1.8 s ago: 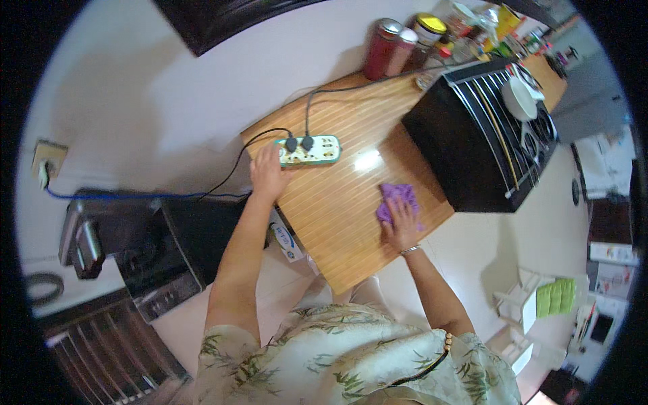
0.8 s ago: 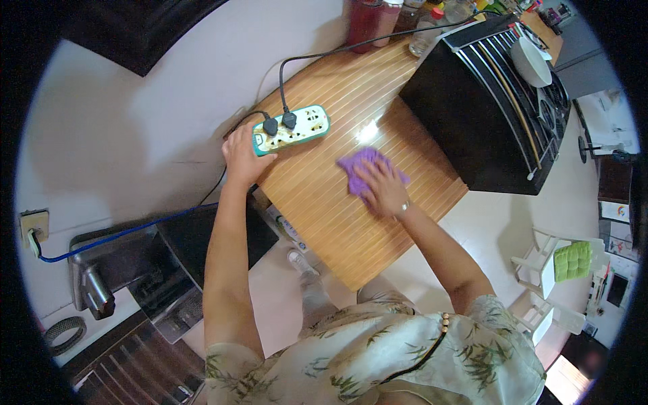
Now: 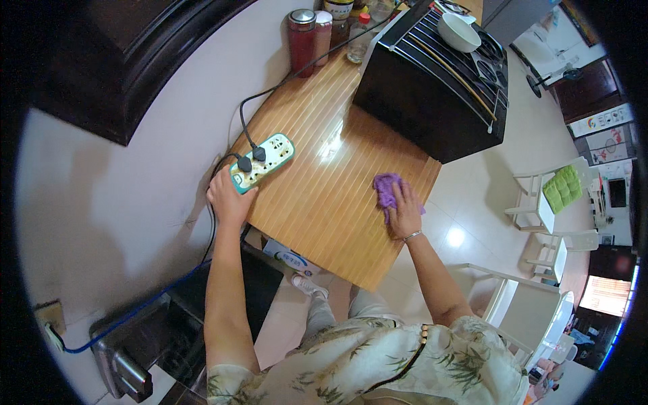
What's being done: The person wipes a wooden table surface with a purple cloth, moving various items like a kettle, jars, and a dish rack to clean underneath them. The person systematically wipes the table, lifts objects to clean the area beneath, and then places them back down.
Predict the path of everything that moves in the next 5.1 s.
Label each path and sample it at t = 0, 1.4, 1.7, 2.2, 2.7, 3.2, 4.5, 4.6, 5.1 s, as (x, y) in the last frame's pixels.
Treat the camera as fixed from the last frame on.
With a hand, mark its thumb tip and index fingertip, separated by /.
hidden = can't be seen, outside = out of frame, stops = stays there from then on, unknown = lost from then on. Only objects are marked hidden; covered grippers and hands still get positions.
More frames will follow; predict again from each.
purple cloth: (393, 196) (376, 199) (380, 194) (328, 134) (380, 240) (278, 214) (346, 269) (365, 244) (359, 252)
left hand: (254, 190)/(228, 165) (249, 190)/(224, 164) (253, 189)/(227, 162) (256, 193)/(230, 169) (257, 190)/(231, 166) (254, 190)/(227, 164) (289, 214)/(274, 190) (290, 219)/(276, 195) (308, 240)/(302, 216)
right hand: (388, 205)/(395, 182) (393, 193)/(371, 190) (378, 208)/(378, 192) (316, 160)/(310, 140) (370, 260)/(363, 241) (282, 230)/(269, 217) (357, 277)/(348, 262) (371, 258)/(367, 242) (366, 263)/(368, 246)

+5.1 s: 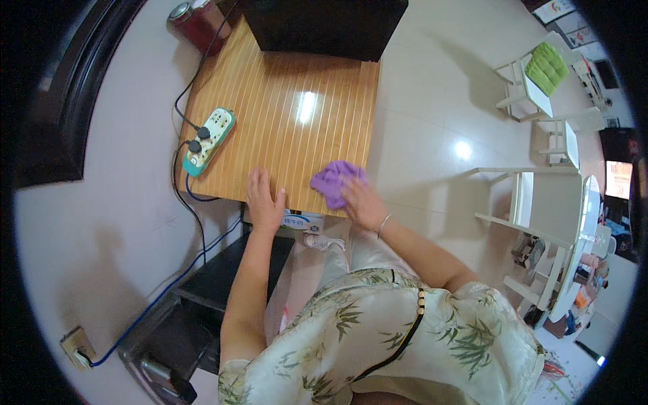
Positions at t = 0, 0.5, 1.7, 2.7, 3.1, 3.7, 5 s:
purple cloth: (339, 183) (355, 182) (359, 165) (363, 141) (353, 155) (348, 112) (352, 145)
left hand: (282, 190)/(266, 168) (340, 190)/(343, 168) (343, 178)/(353, 152) (350, 167)/(357, 140) (340, 174)/(343, 146) (340, 137)/(340, 110) (338, 164)/(338, 134)
right hand: (351, 193)/(344, 175) (357, 198)/(346, 182) (355, 177)/(355, 161) (358, 161)/(357, 147) (350, 166)/(348, 152) (345, 131)/(343, 118) (359, 150)/(352, 132)

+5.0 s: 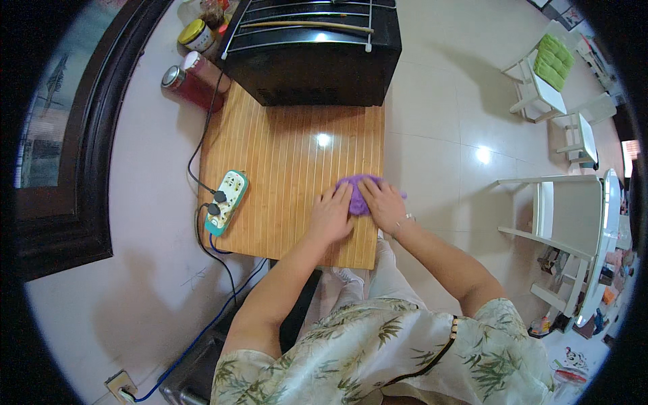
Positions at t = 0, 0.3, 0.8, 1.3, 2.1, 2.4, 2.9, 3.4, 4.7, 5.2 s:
purple cloth: (361, 194) (357, 202) (356, 192) (357, 166) (367, 184) (364, 131) (370, 144) (331, 134) (366, 174) (284, 140)
left hand: (350, 214)/(347, 184) (349, 218)/(343, 188) (352, 214)/(343, 183) (354, 201)/(344, 168) (359, 205)/(353, 176) (358, 156)/(351, 135) (364, 170)/(356, 147) (328, 168)/(317, 148) (363, 203)/(350, 173) (281, 157)/(270, 139)
right hand: (368, 198)/(360, 181) (360, 203)/(356, 189) (354, 192)/(353, 183) (352, 178)/(352, 169) (368, 188)/(364, 175) (364, 141)/(364, 132) (368, 157)/(366, 144) (327, 149)/(322, 136) (370, 179)/(362, 162) (282, 145)/(277, 132)

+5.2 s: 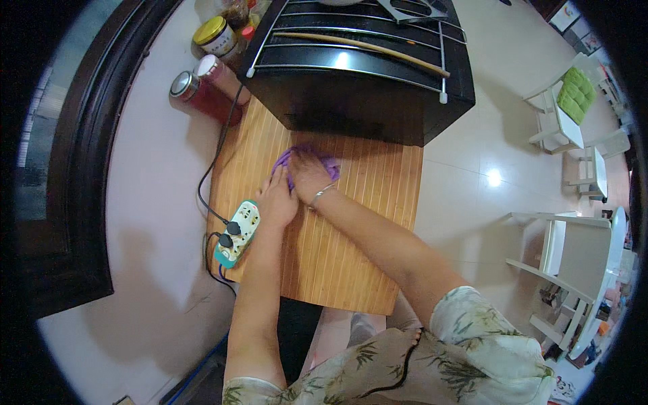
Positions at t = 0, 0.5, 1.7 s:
purple cloth: (304, 167) (396, 179) (396, 175)
left hand: (300, 187)/(289, 165) (386, 205)/(375, 176) (393, 208)/(387, 174)
right hand: (302, 173)/(296, 156) (388, 192)/(382, 167) (394, 186)/(393, 165)

